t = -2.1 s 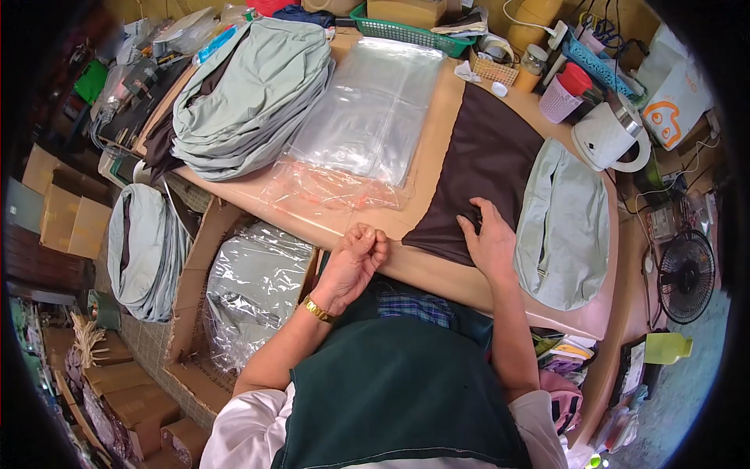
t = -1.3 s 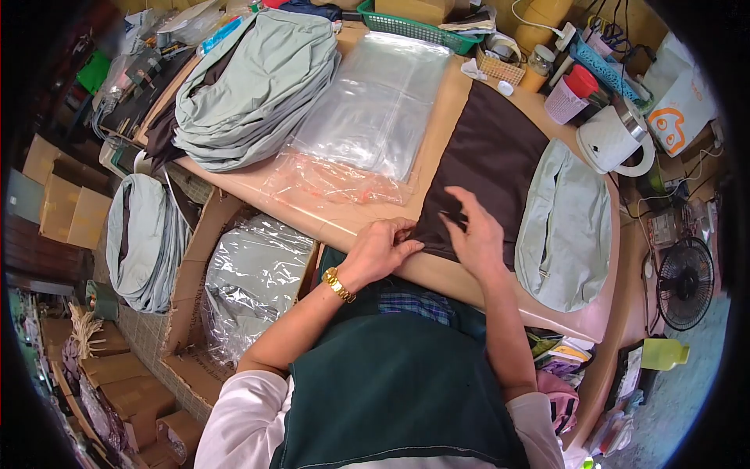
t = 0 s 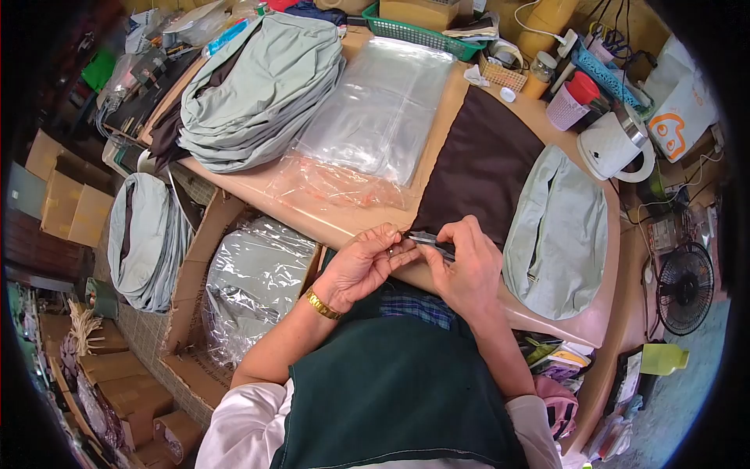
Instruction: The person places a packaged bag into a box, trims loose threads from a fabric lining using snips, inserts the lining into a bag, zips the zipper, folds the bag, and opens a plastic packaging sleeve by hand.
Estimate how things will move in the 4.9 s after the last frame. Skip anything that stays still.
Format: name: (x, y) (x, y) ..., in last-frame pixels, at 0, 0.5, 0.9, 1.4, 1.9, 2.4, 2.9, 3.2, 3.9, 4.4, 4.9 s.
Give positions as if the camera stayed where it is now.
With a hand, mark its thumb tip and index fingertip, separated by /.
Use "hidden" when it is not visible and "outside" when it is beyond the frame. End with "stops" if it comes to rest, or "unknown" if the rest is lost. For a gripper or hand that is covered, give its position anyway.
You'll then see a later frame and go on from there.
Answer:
dark brown fabric lining: (480, 166) (482, 166) (476, 175) (487, 165) (495, 165) (486, 163) (489, 164) (487, 180) (491, 179) (494, 177) (458, 187)
black thread snips: (429, 240) (433, 236) (472, 217) (466, 216) (467, 227) (447, 222) (476, 226) (500, 216) (522, 213) (523, 216) (533, 208)
left hand: (392, 229)/(399, 236) (399, 239)/(402, 248) (359, 220)/(349, 208) (383, 247)/(376, 243) (416, 219)/(422, 218) (406, 220)/(413, 227) (412, 237)/(415, 243) (401, 228)/(396, 236) (287, 280)/(277, 284) (424, 238)/(423, 244) (370, 259)/(372, 270)
right hand: (429, 249)/(444, 239) (431, 237)/(447, 231) (455, 221)/(475, 207) (444, 212)/(449, 219) (445, 218)/(452, 226) (441, 238)/(452, 219) (454, 225)/(465, 211) (492, 214)/(502, 212) (511, 202)/(512, 210) (510, 205)/(513, 209) (492, 227)/(512, 204)

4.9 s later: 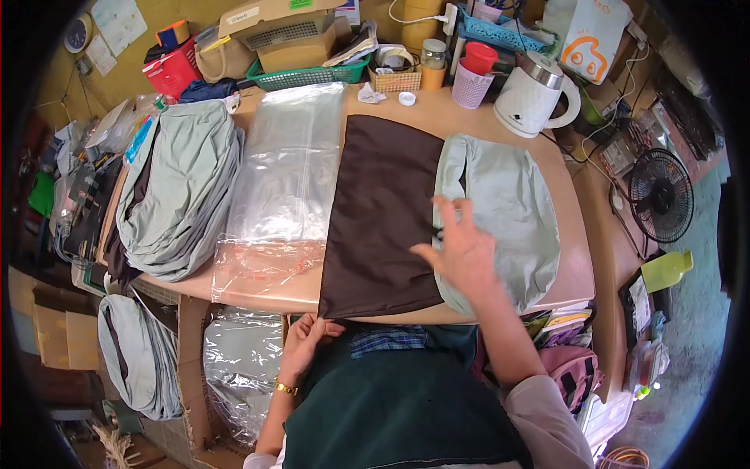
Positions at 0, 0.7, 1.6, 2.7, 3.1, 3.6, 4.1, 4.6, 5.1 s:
pale green zippered shoulder bag: (504, 211) (461, 237) (442, 233) (293, 228) (257, 189) (365, 178) (383, 183) (391, 139) (435, 154)
dark brown fabric lining: (381, 219) (351, 232) (362, 220) (203, 45) (265, 26) (420, 267) (424, 272) (424, 251) (424, 226)
black thread snips: (445, 225) (438, 131) hidden (457, 133) stops
left hand: (324, 320)/(331, 327) (286, 332)/(300, 309) (368, 350)/(361, 346) (178, 16)/(200, 3) (178, 39)/(184, 31) (382, 238)/(367, 218) (377, 243)/(381, 232) (418, 253)/(433, 239) (404, 239)/(411, 236)
right hand: (424, 247)/(435, 217) (421, 142)/(427, 130) (423, 116)/(424, 118) (278, 60)/(244, 13) (389, 38)/outside (435, 293)/(446, 260) (429, 306)/(447, 274) (447, 126)/(418, 108) (465, 106)/(441, 88)

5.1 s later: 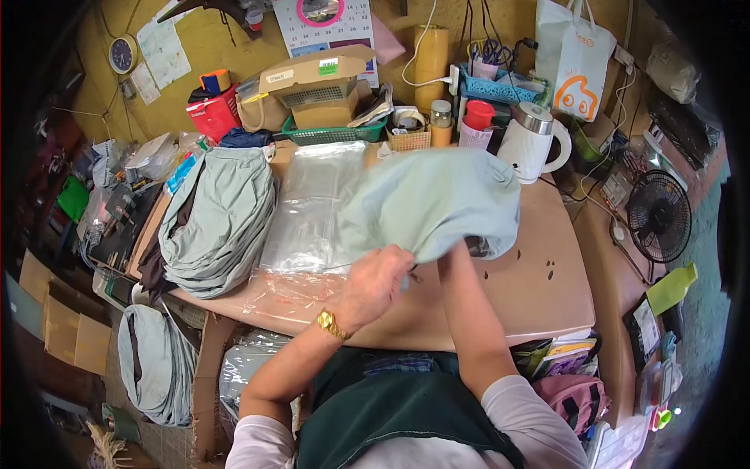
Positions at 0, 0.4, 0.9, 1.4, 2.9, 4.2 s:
pale green zippered shoulder bag: (434, 202) (442, 198) (430, 242) (374, 305) (390, 189) (412, 241)
dark brown fabric lining: (423, 259) (422, 239) (394, 207) hidden (387, 230) (398, 268)
black thread snips: (447, 183) (447, 183) (447, 183) (447, 183) hidden (388, 294)
left hand: (402, 262)/(406, 259) (384, 251)/(388, 248) (362, 239)/(362, 225) (311, 241)/(295, 242) (316, 259)/(317, 255) (350, 302)/(348, 300)
right hand: (449, 161)/(434, 148) (452, 144)/(433, 135) (416, 225)/(423, 221) (455, 311)/(457, 294) (514, 231)/(512, 205) (386, 299)/(381, 285)

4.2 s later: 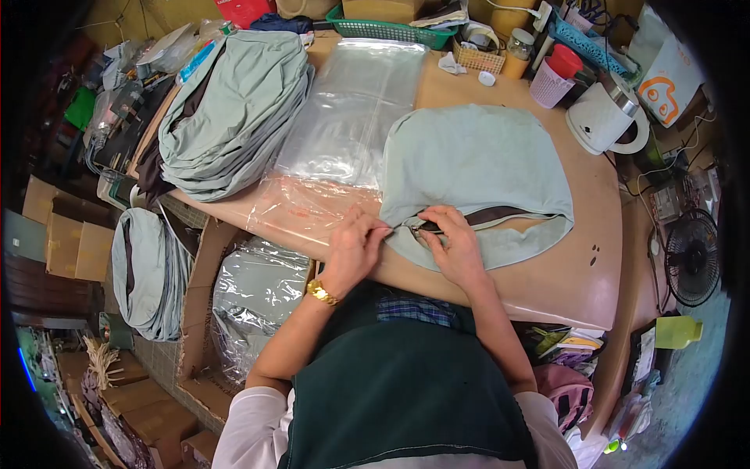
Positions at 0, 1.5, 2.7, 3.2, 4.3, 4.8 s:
pale green zippered shoulder bag: (475, 174) (467, 175) (458, 191) (505, 167) (489, 194) (494, 189)
dark brown fabric lining: (492, 216) (492, 216) (446, 236) (499, 203) (493, 237) (535, 234)
black thread snips: (427, 227) (469, 271) (532, 119) stops
left hand: (382, 230)/(380, 226) (261, 262)/(250, 254) (390, 115)/(387, 111) (417, 188)/(412, 183) (397, 241)/(389, 246) (417, 258)/(408, 250)
right hand: (427, 236)/(425, 218) (463, 269)/(461, 260) (543, 151)/(544, 157) (496, 238)/(504, 220) (535, 248)/(544, 237) (427, 269)/(444, 254)

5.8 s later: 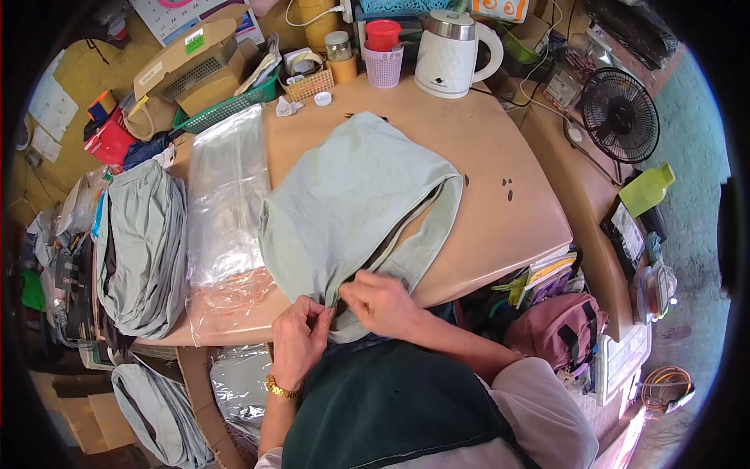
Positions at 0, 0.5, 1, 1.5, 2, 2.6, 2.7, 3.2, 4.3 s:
pale green zippered shoulder bag: (355, 211) (326, 214) (316, 217) (314, 213) (313, 216) (296, 222) (284, 224) (292, 220) (310, 209)
left hand: (327, 311)/(317, 315) (258, 305)/(251, 305) (351, 319)/(352, 293) (354, 265)/(351, 258) (360, 276)/(348, 270) (344, 289)/(330, 286) (361, 261)/(347, 264) (350, 244)/(340, 260) (356, 291)/(339, 296)
right hand: (350, 295)/(347, 289) (435, 209)/(440, 204) (390, 274)/(393, 262) (374, 261)/(372, 252) (395, 243)/(400, 243) (392, 213)/(405, 231) (380, 217)/(390, 238) (375, 251)/(376, 266) (401, 201)/(389, 210)

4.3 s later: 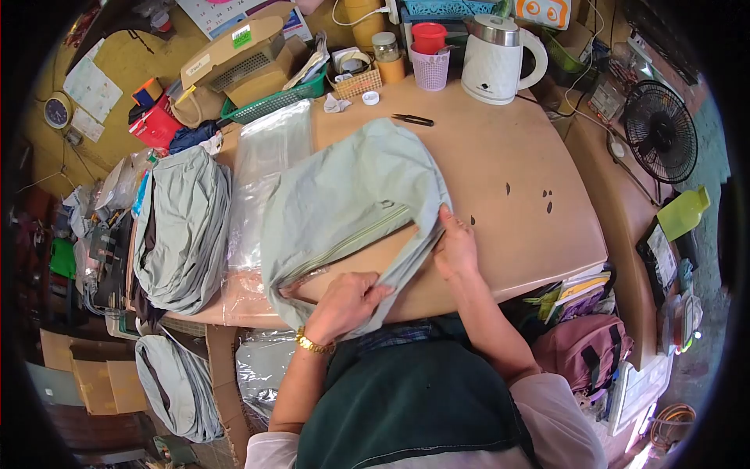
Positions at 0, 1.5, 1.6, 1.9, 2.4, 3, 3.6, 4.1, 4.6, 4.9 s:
pale green zippered shoulder bag: (352, 205) (351, 207) (348, 205) (350, 200) (337, 209) (361, 205) (347, 202) (340, 200) (334, 181) (338, 183)
left hand: (389, 288)/(372, 292) (367, 295)/(346, 296) (369, 288)/(346, 293) (369, 263)/(356, 278) (391, 230)/(375, 230) (380, 294)/(351, 296) (376, 267)/(353, 276) (357, 316)/(361, 308) (278, 240)/(296, 233) (350, 248)/(369, 243)
right hand: (442, 204)/(429, 212) (447, 197)/(440, 210) (436, 214)/(428, 222) (396, 267)/(391, 263) (382, 279)/(378, 280) (451, 190)/(447, 185) (386, 311)/(393, 315) (392, 216)/(403, 207) (384, 225)/(394, 224) (380, 226)/(387, 228)

